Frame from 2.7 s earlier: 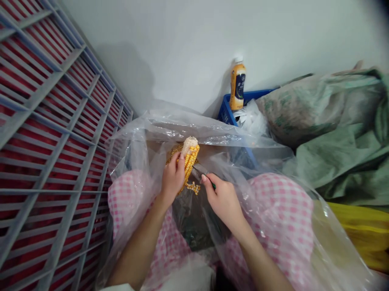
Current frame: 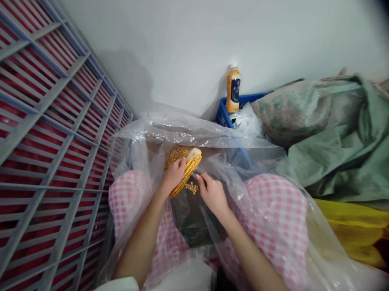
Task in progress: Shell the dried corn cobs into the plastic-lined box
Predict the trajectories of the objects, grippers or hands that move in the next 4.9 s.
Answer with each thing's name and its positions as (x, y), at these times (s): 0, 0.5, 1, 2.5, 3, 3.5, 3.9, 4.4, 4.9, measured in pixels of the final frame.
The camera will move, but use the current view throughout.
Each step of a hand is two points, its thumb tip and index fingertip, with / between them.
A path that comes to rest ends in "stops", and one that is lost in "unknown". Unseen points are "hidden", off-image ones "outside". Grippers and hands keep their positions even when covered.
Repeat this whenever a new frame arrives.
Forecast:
dried yellow corn cob: (186, 173) (185, 173) (182, 165) (177, 163) (182, 163) (185, 171) stops
green-handled screwdriver: (200, 179) (201, 178) (203, 175) (205, 171) (203, 178) (206, 174) (205, 177) stops
left hand: (184, 159)/(189, 166) (184, 157)/(189, 166) (178, 152)/(183, 157) (175, 149)/(179, 152) (185, 155)/(180, 153) (180, 152)/(191, 161) (180, 151)/(192, 161) (182, 154)/(191, 162) (186, 156)/(191, 164)
right hand: (199, 177)/(197, 183) (199, 175)/(197, 184) (200, 174)/(199, 184) (206, 171)/(204, 182) (203, 171)/(200, 183) (204, 172)/(200, 178) (202, 175)/(199, 178) stops

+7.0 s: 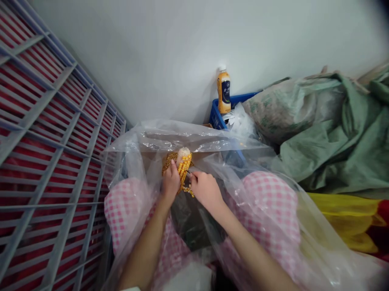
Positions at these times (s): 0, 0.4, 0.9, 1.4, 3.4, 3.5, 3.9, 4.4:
dried yellow corn cob: (182, 169) (189, 168) (184, 168) (184, 167) hidden (186, 180) stops
green-handled screwdriver: (191, 174) (198, 177) (193, 177) (193, 178) (192, 175) (194, 176) (196, 177) (193, 174)
left hand: (173, 162)/(179, 163) (181, 163)/(183, 164) (177, 162)/(179, 166) (177, 162)/(179, 165) unknown

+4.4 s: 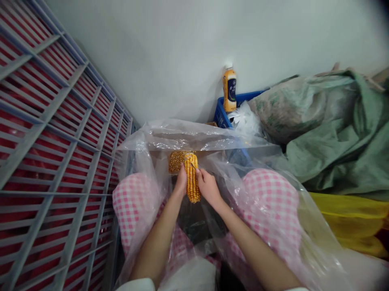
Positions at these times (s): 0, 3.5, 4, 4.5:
green-handled screwdriver: (198, 171) (205, 176) (204, 178) (200, 174)
right hand: (198, 171)/(195, 178) (202, 176)/(205, 184) (202, 175)/(203, 185) (201, 173)/(200, 184)

